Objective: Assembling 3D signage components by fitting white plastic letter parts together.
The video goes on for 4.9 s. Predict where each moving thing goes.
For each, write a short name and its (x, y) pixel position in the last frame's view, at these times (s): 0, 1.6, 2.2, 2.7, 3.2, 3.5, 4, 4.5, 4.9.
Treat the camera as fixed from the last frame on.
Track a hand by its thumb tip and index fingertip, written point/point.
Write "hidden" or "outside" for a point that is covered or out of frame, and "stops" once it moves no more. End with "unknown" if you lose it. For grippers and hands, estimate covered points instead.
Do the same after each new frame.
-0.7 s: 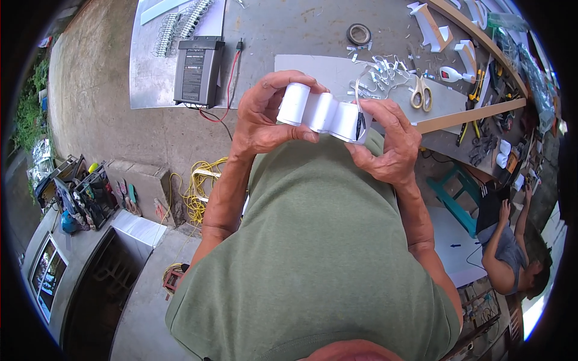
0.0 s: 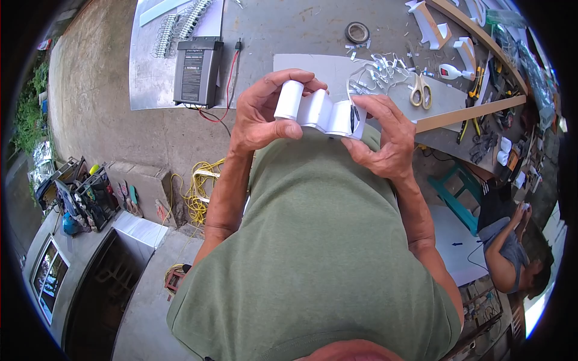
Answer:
white 3D letter W with brown face and wire lead: (319, 110) (326, 56) (313, 79) (319, 85) (315, 83) (315, 83) (314, 81) (308, 77) (288, 74)
left hand: (306, 144)/(307, 71) (335, 74)/(325, 52) (320, 80)/(313, 63) (311, 86)/(304, 75) (307, 88)/(279, 68) (312, 93)/(288, 76) (309, 94)/(291, 79) (315, 98)/(293, 81) (284, 74)/(278, 51)
right hand: (347, 136)/(355, 98) (326, 73)/(341, 54) (332, 78)/(333, 67) (339, 78)/(347, 70) (335, 79)/(339, 85) (331, 82)/(333, 97) (330, 85)/(337, 85) (342, 66)/(339, 58) (307, 44)/(302, 44)

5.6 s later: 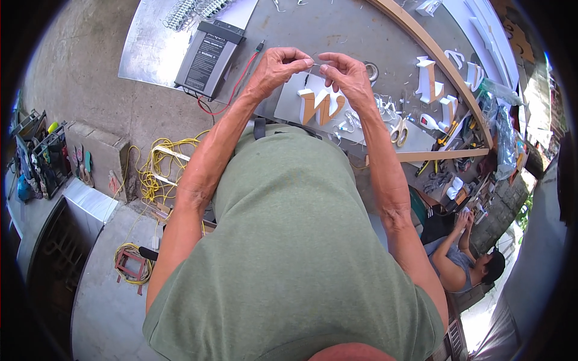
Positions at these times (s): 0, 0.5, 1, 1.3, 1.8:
left hand: (310, 63)/(310, 64) (311, 63)/(311, 65) (311, 61)/(311, 63) (310, 64)/(309, 66) (312, 74)/(312, 79)
right hand: (320, 70)/(317, 61) (316, 70)/(320, 67) (311, 80)/(313, 80) (307, 88)/(310, 87) (325, 78)/(324, 64)

